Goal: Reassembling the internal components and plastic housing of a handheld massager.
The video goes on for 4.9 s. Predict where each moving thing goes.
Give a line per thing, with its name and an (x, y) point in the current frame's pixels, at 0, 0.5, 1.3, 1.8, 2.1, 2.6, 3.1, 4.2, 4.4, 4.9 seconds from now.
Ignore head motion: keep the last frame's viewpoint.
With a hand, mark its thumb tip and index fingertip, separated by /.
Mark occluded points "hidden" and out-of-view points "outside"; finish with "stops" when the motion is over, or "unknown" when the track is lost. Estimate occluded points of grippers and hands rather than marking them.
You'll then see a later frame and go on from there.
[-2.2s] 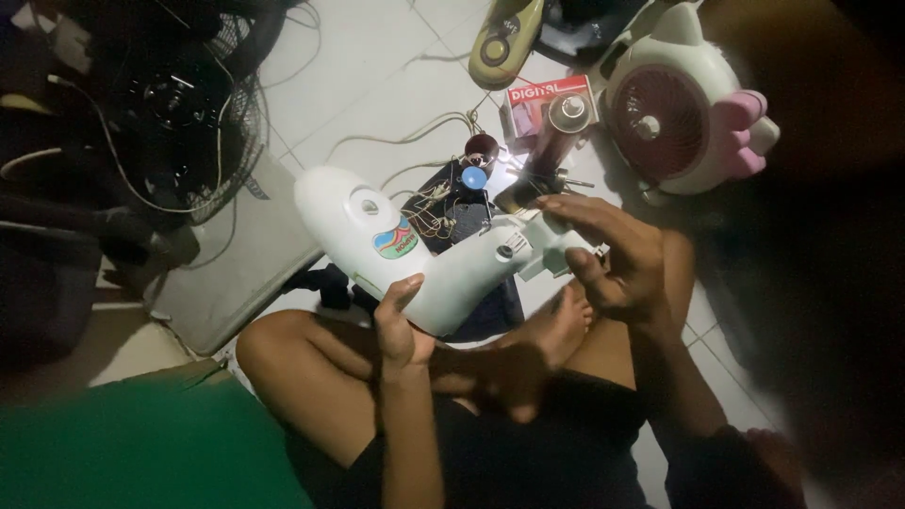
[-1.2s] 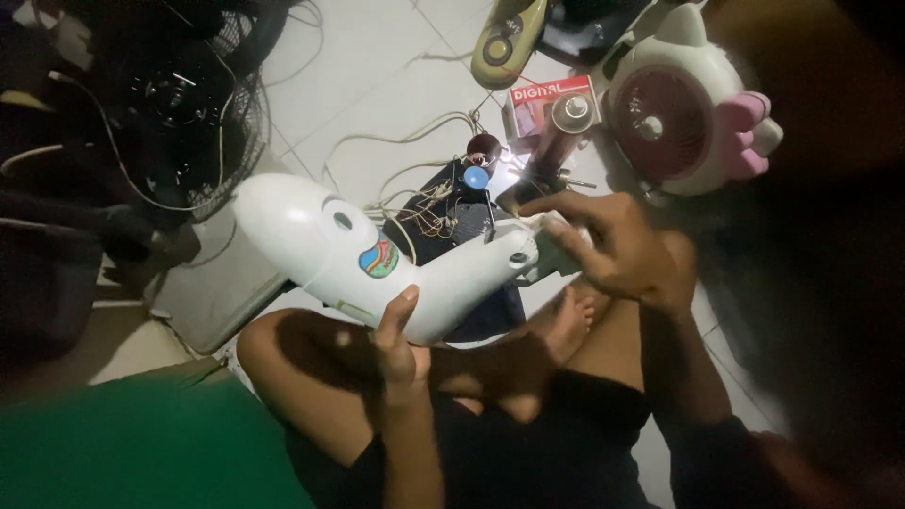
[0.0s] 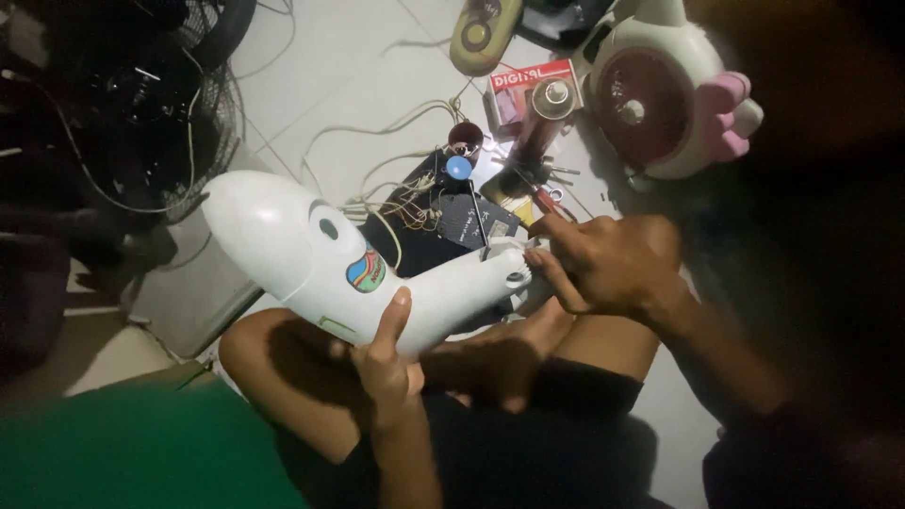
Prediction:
white plastic housing with hinged bracket: (389, 293) (395, 294) (411, 293) (401, 304) (400, 297) (416, 248) (368, 277) (346, 267) (346, 270) (333, 293)
left hand: (412, 284)/(372, 266) (412, 279)/(367, 266) (414, 277)/(413, 267) (416, 303)/(405, 274) (408, 295)/(395, 271) (415, 234)/(422, 225) (371, 262)/(341, 231) (356, 314)/(330, 229) (352, 320)/(311, 229) (329, 333)/(273, 225)
right hand: (549, 249)/(540, 237) (548, 254)/(538, 240) (570, 190)/(547, 136) (558, 195)/(538, 183) (566, 190)/(526, 133) (495, 224)/(488, 197) (532, 270)/(532, 227) (539, 384)/(528, 341) (534, 379)/(525, 338) (535, 368)/(524, 344)

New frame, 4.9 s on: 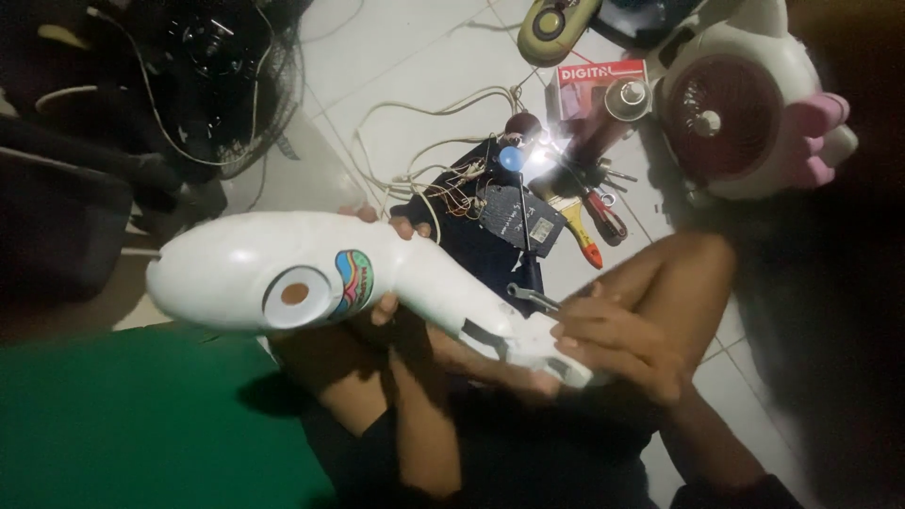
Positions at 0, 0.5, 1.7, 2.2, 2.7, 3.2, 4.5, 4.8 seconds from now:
white plastic housing with hinged bracket: (386, 271) (393, 269) (448, 226) (438, 253) (475, 230) (492, 215) (436, 242) (439, 237)
left hand: (375, 310)/(335, 197) (390, 310)/(320, 209) (460, 217)/(442, 206) (447, 229)/(433, 236) (454, 219)/(468, 214) (466, 217)/(494, 214) (447, 233)/(435, 222) (451, 227)/(433, 213)
right hand: (578, 374)/(572, 348) (568, 357)/(567, 322) (598, 212)/(571, 163) (579, 167)/(538, 145) (709, 107)/(635, 90) (566, 228)/(573, 192) (588, 174)/(574, 197) (575, 185)/(572, 222)

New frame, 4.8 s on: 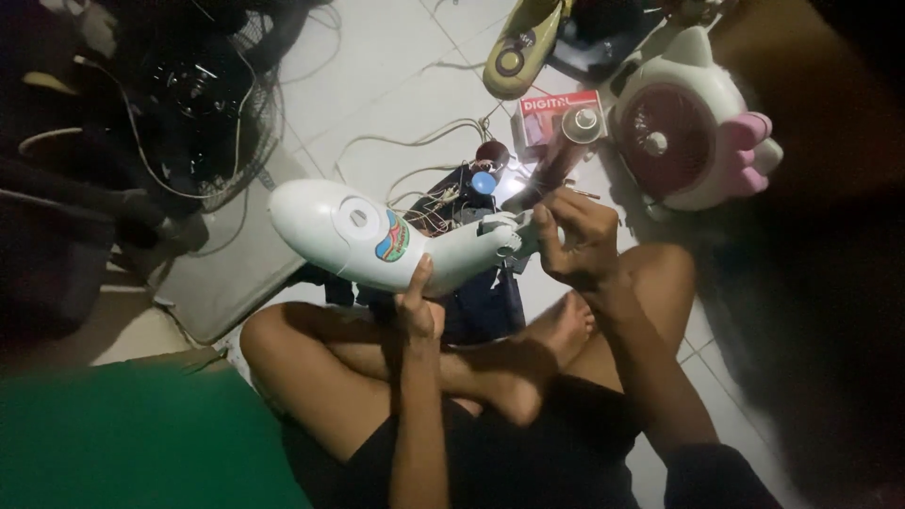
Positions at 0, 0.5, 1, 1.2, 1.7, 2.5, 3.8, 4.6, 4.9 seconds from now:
white plastic housing with hinged bracket: (420, 257) (446, 262) (434, 278) (436, 282) (435, 274) (436, 274) (434, 268) (437, 282) (436, 270)
left hand: (432, 249)/(414, 237) (463, 273)/(438, 280) (498, 283)/(494, 260) (503, 287)/(495, 262) (494, 292)/(490, 261) (493, 270)/(495, 262) (493, 266)/(497, 257) (503, 289)/(498, 266) (500, 292)/(502, 269)
right hand: (539, 203)/(540, 237) (498, 243)/(503, 244) (487, 264)/(488, 261) (493, 277)/(496, 270) (486, 279)/(488, 271) (468, 285)/(469, 277) (467, 275)/(468, 270) (490, 289)/(491, 275) (461, 275)/(459, 268)

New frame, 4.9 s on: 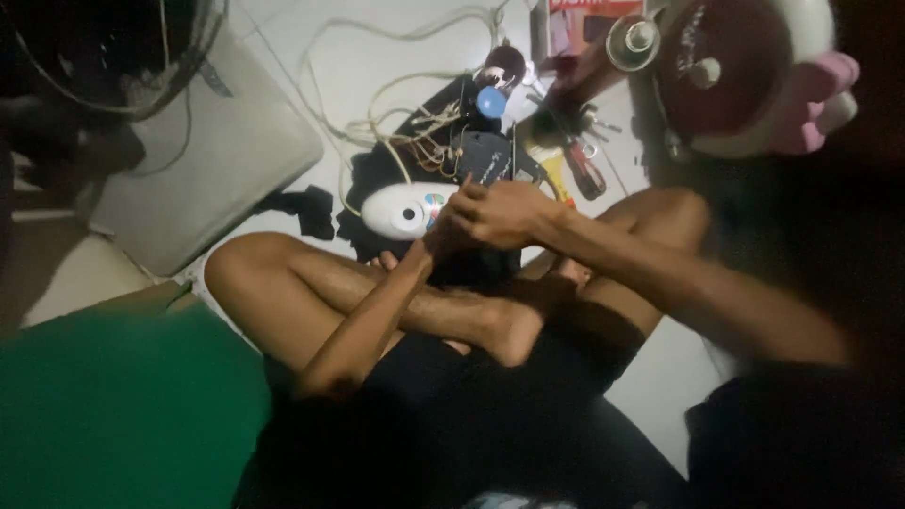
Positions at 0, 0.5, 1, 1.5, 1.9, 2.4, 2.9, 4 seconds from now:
white plastic housing with hinged bracket: (433, 213) (435, 228) (437, 229) (450, 230) (464, 233) (450, 225) (534, 282) (476, 337)
left hand: (503, 242)/(506, 214) (508, 242)/(505, 218) (482, 224)/(484, 205) (492, 264)/(481, 195) (474, 232)/(478, 228) (495, 240)/(487, 200) (548, 241)/(528, 199) (557, 306)/(527, 222)
right hand: (464, 225)/(461, 215) (474, 234)/(468, 226) (477, 234)/(475, 225) (587, 198)/(564, 170) (524, 250)/(528, 214) (508, 238)/(520, 216) (587, 199)/(597, 171) (549, 233)/(528, 226)

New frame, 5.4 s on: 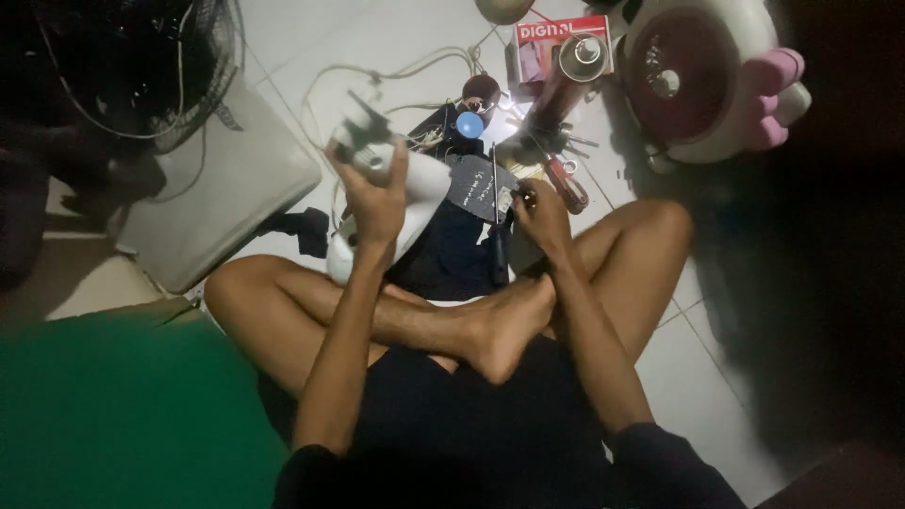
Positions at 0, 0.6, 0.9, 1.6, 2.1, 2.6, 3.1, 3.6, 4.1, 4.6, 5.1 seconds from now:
white plastic housing with hinged bracket: (393, 198) (440, 224) (430, 203) (413, 192) (412, 195) (419, 206) (409, 219) (436, 210) stops
small metal pin: hidden hidden hidden hidden hidden hidden (501, 96) (474, 188) (456, 197) (460, 189) (458, 190)
left hand: (418, 143)/(354, 130) (481, 232)/(472, 198) (478, 221)/(466, 188) (476, 209)/(456, 180) (478, 210)/(456, 178) (477, 214)/(459, 178) (466, 210)/(433, 153) (463, 198)/(461, 185) (438, 193)/(441, 186) (445, 191)/(446, 185) (451, 186)/(449, 182)
right hand: (524, 189)/(524, 178) (527, 171)/(528, 162) (487, 116)/(484, 102) (476, 121)/(480, 123) (482, 105)/(471, 100) (478, 101)/(476, 106) (487, 119)/(494, 93) (493, 199)/(495, 179) (471, 204)/(473, 186) (476, 201)/(479, 177) (478, 203)/(482, 185)

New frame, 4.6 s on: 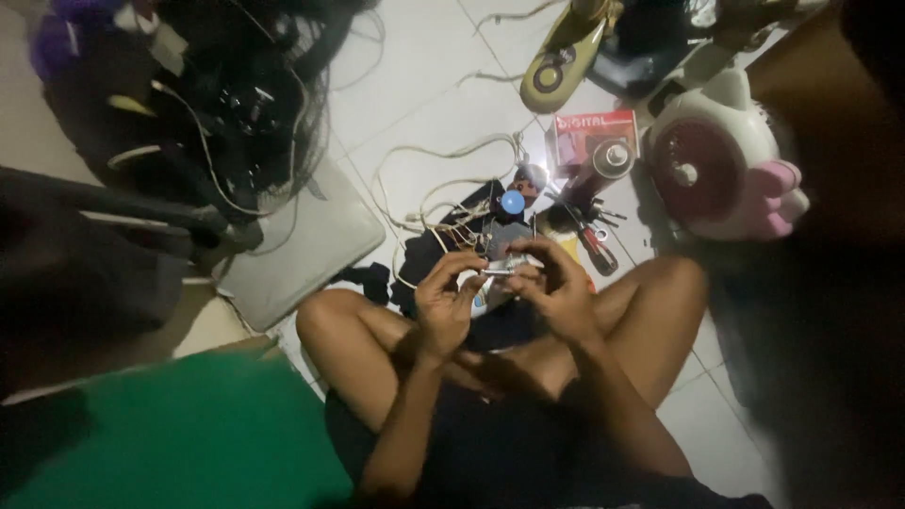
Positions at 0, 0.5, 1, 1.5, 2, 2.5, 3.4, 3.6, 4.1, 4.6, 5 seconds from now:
red aerosol spray can: (595, 173) (595, 173) (595, 173) (595, 173) (595, 173) (595, 173) (589, 172) (646, 149) (590, 279) (590, 338) (578, 347)
small metal pin: (496, 271) (496, 273) (503, 273) (502, 271) (505, 274) (508, 267) (462, 283) (451, 281) (447, 269) (457, 260) (456, 264)
left hand: (486, 275)/(486, 269) (491, 272)/(488, 268) (487, 270)/(492, 250) (475, 267)/(495, 253) (460, 251)/(473, 257) (494, 275)/(506, 276) (469, 285)/(480, 274) (453, 287)/(456, 277) (439, 279)/(439, 272) (448, 272)/(448, 265) (446, 272)/(450, 266)
right hand: (509, 280)/(511, 260) (510, 282)/(515, 269) (524, 276)/(526, 271) (521, 282)/(525, 274) (525, 276)/(531, 271) (506, 276)/(507, 275) (576, 176)/(610, 139) (674, 147)/(715, 135) (638, 278)/(634, 236) (552, 358)/(601, 292) (542, 374)/(563, 323)

